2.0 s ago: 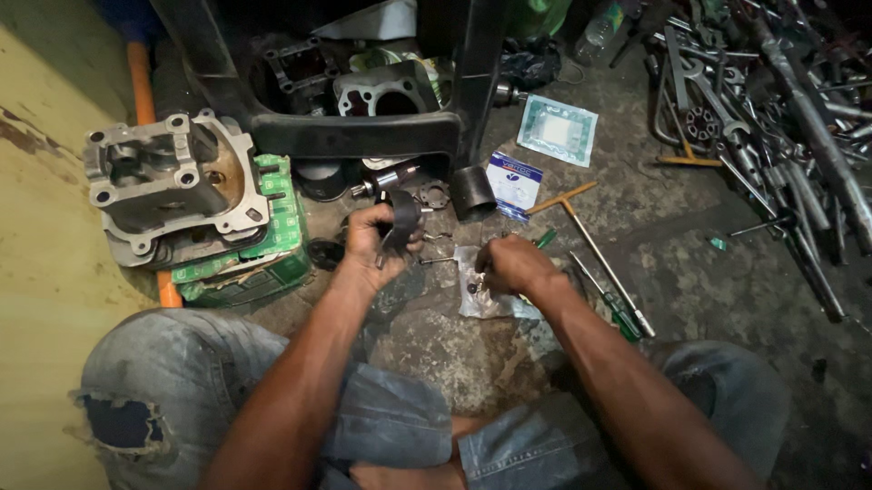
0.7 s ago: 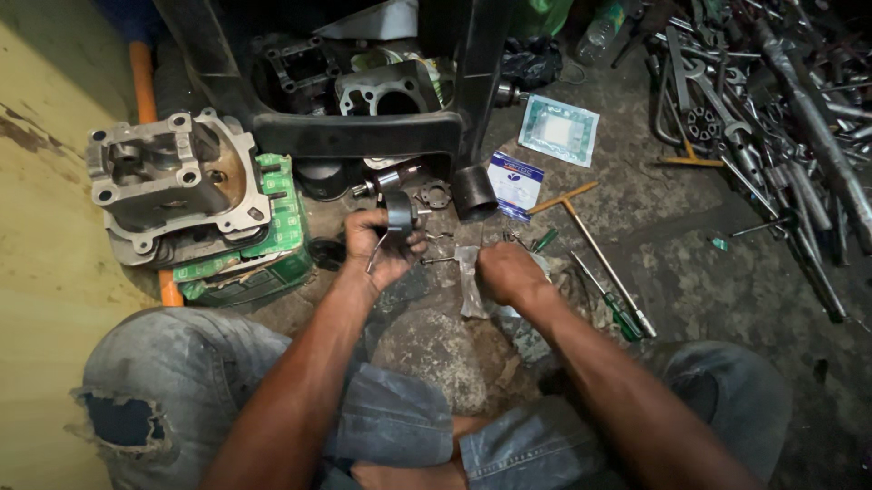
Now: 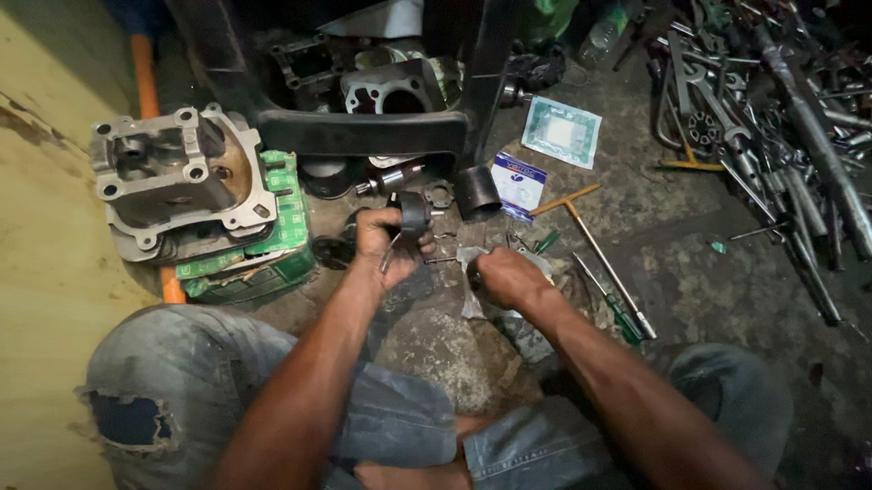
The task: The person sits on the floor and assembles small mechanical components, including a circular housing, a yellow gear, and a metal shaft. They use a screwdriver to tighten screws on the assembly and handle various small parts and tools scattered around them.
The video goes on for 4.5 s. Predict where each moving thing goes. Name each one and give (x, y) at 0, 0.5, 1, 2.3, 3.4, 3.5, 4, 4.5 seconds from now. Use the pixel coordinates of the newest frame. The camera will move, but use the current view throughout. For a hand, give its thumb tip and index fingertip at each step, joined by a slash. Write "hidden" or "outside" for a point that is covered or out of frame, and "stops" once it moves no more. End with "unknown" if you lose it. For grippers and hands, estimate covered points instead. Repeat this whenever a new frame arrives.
round black metal housing: (411, 218) (415, 219) (430, 232) (427, 229) (426, 226) (424, 224) (427, 228) (427, 234)
small metal nut: hidden hidden hidden hidden hidden hidden (476, 228) (455, 230)
left hand: (400, 211)/(427, 205) (404, 214)/(426, 208) (426, 229)/(440, 216) (422, 225)/(441, 214) (419, 220)/(435, 210) (416, 220)/(434, 207) (421, 223)/(442, 215) (423, 225)/(451, 217)
right hand: (490, 284)/(483, 282) (474, 286)/(476, 282) (467, 234)/(470, 227) (466, 226)/(462, 214) (490, 237)/(477, 221) (514, 243)/(497, 235) (490, 226)/(479, 198) (467, 231)/(460, 209)

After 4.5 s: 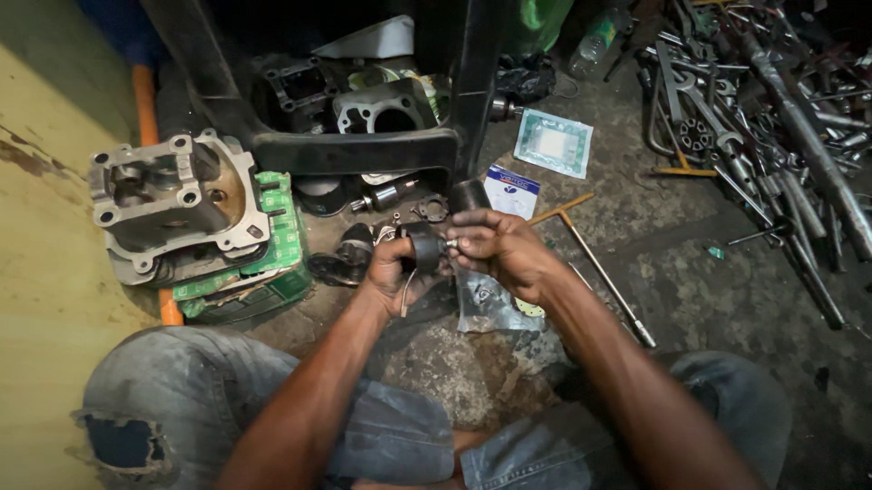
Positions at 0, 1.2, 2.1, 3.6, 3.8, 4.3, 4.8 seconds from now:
left hand: (419, 240)/(447, 230) (416, 240)/(443, 232) (413, 234)/(427, 225) (415, 239)/(433, 225) (412, 244)/(438, 224) stops
right hand: (463, 244)/(455, 222) (478, 208)/(468, 241) (503, 185)/(508, 196) (467, 214)/(454, 205) (447, 241)/(444, 245) (457, 234)/(460, 252) (466, 228)/(462, 245)

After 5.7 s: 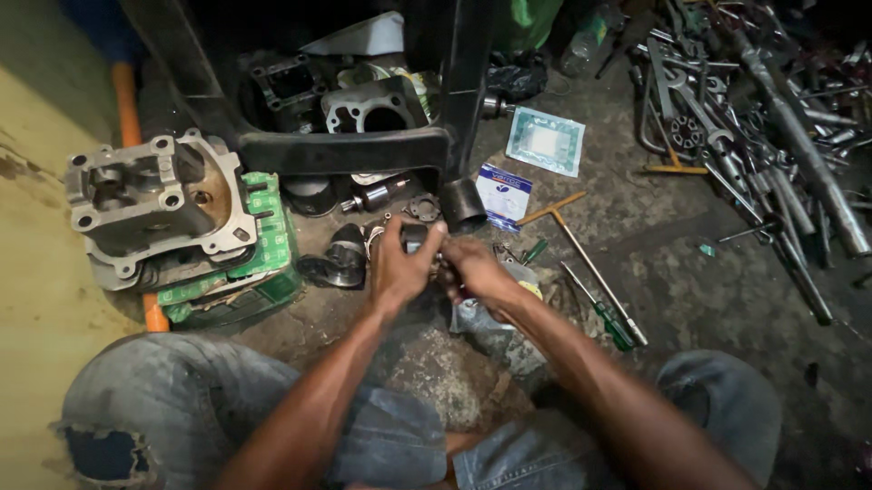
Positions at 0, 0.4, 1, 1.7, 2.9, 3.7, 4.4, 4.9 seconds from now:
round black metal housing: (425, 245) (395, 241) (402, 250) (407, 236) (403, 251) (413, 252) (424, 242) (441, 238)
yellow gear-like ring plate: (530, 290) (530, 290) (530, 290) (530, 290) (530, 290) (493, 271) (491, 260) (494, 235)
small metal nut: hidden (413, 233) (417, 243) hidden (417, 246) (424, 250) hidden hidden
dirty rag: (561, 298) (561, 298) (575, 322) (580, 266) (587, 281) stops
left hand: (440, 227)/(422, 231) (376, 194)/(404, 223) (392, 208)/(413, 229) (398, 193)/(419, 204) (396, 209)/(413, 228) (405, 205)/(419, 232) (431, 231)/(422, 219) (428, 233)/(442, 208)
right hand: (444, 241)/(438, 264) (506, 255)/(518, 244) (559, 286)/(576, 281) (574, 221)/(598, 214) (510, 271)/(508, 255) (485, 291)/(487, 273) (501, 257)/(491, 247) (508, 258)/(490, 194)

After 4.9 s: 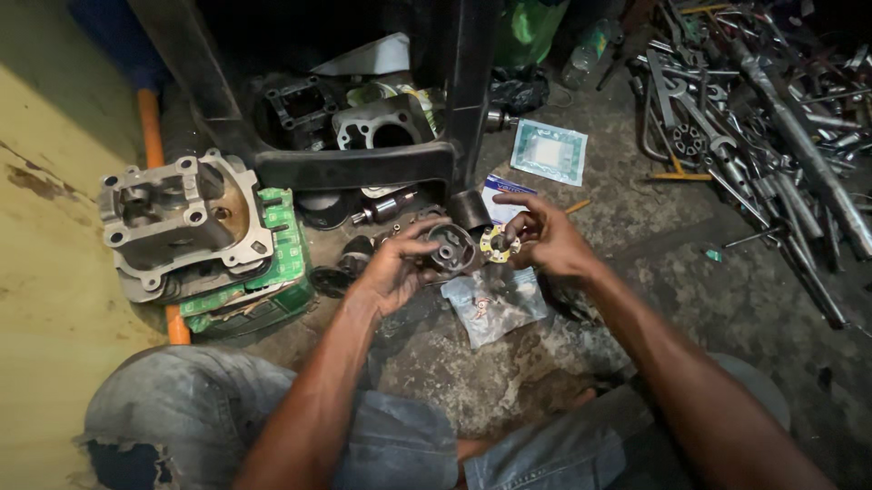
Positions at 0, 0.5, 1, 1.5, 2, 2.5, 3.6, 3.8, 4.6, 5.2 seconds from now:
round black metal housing: (448, 248) (456, 270) (466, 286) (470, 297) (467, 297) (457, 272) (453, 280) (452, 275) (451, 273) (458, 277)
yellow gear-like ring plate: (499, 244) (500, 260) hidden hidden hidden hidden (504, 241) (493, 249) (475, 260) (468, 264)
left hand: (436, 244)/(449, 219) (445, 253)/(460, 240) (453, 251)/(473, 265) (462, 300)/(471, 287) (463, 290)/(468, 280) (448, 261)/(454, 250) (444, 272)/(451, 262) (446, 265)/(450, 256) (448, 256)/(453, 248) (450, 258)/(458, 255)
right hand: (515, 266)/(495, 205) (469, 290)/(460, 256) (470, 278)/(470, 263) (466, 283)/(467, 266) (470, 287)/(466, 269) (490, 280)/(474, 248) (518, 237)/(504, 214) (516, 244)/(495, 209) (494, 259)/(479, 232) (485, 255)/(476, 239)

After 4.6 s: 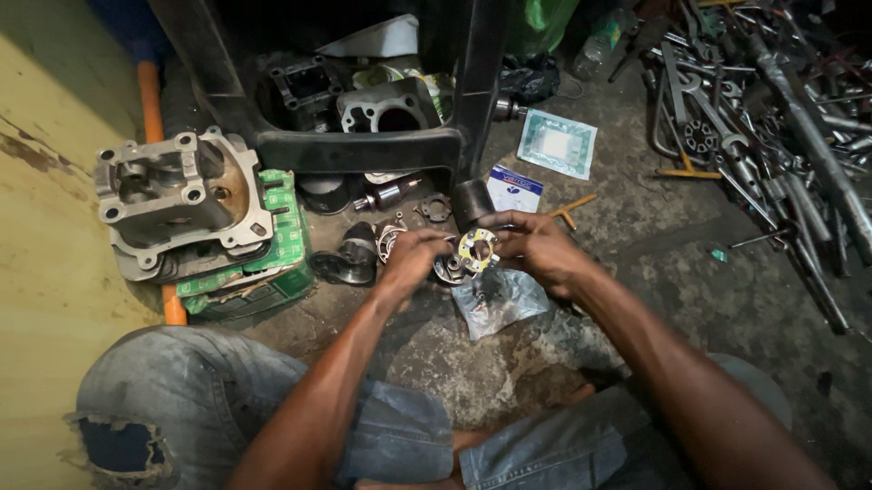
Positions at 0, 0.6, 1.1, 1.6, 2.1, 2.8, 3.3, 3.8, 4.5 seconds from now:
round black metal housing: (452, 263) (459, 268) (463, 271) (470, 271) (462, 262) stops
yellow gear-like ring plate: (478, 250) (471, 254) (463, 270) (470, 277) (463, 263) (460, 265) (457, 258) (465, 266) (466, 263)
left hand: (450, 246)/(456, 238) (452, 248)/(460, 245) (458, 249)/(466, 243) (469, 263)/(468, 243) (465, 268)/(465, 229) (457, 266)/(465, 234) (466, 267)/(465, 236) (472, 268)/(468, 238) (459, 277)/(475, 226)
right hand: (497, 250)/(483, 222) (488, 246)/(479, 229) (476, 262)/(474, 231) (481, 255)/(477, 225) (480, 251)/(483, 235) (479, 263)/(468, 238) (481, 259)/(481, 247) (474, 267)/(472, 244) (478, 256)/(476, 241)

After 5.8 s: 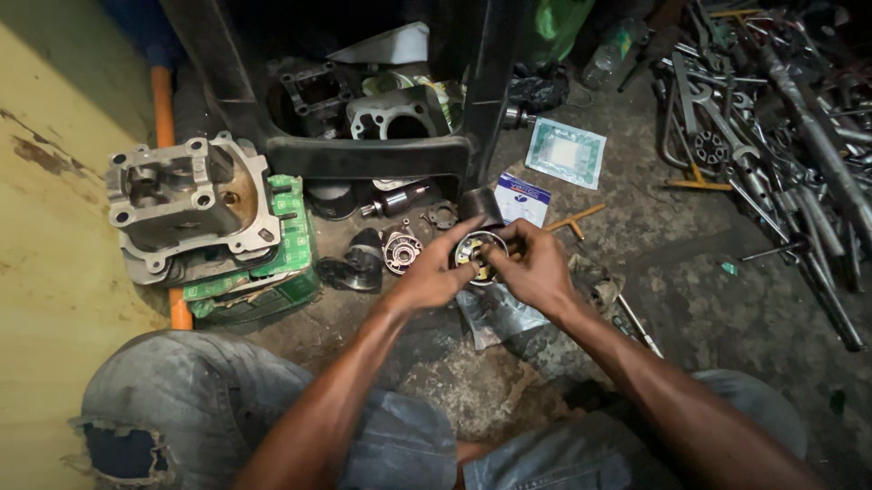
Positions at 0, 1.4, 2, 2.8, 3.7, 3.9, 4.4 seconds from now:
round black metal housing: (480, 257) (477, 265) (477, 264) (475, 266) (428, 280) (435, 278) (436, 276)
yellow gear-like ring plate: (476, 259) (473, 265) (475, 264) (474, 267) (430, 281) (436, 281) (437, 279)
left hand: (473, 269)/(481, 219) (483, 283)/(488, 226) (472, 280)/(486, 229) (473, 282)/(487, 230) (441, 232)/(434, 246) (438, 242)/(436, 258) (445, 235)/(443, 255)
right hand: (489, 250)/(495, 242) (482, 259)/(490, 250) (482, 256)/(487, 246) (481, 260)/(488, 250) (502, 296)/(499, 289) (504, 298)/(505, 296) (500, 301)/(507, 296)

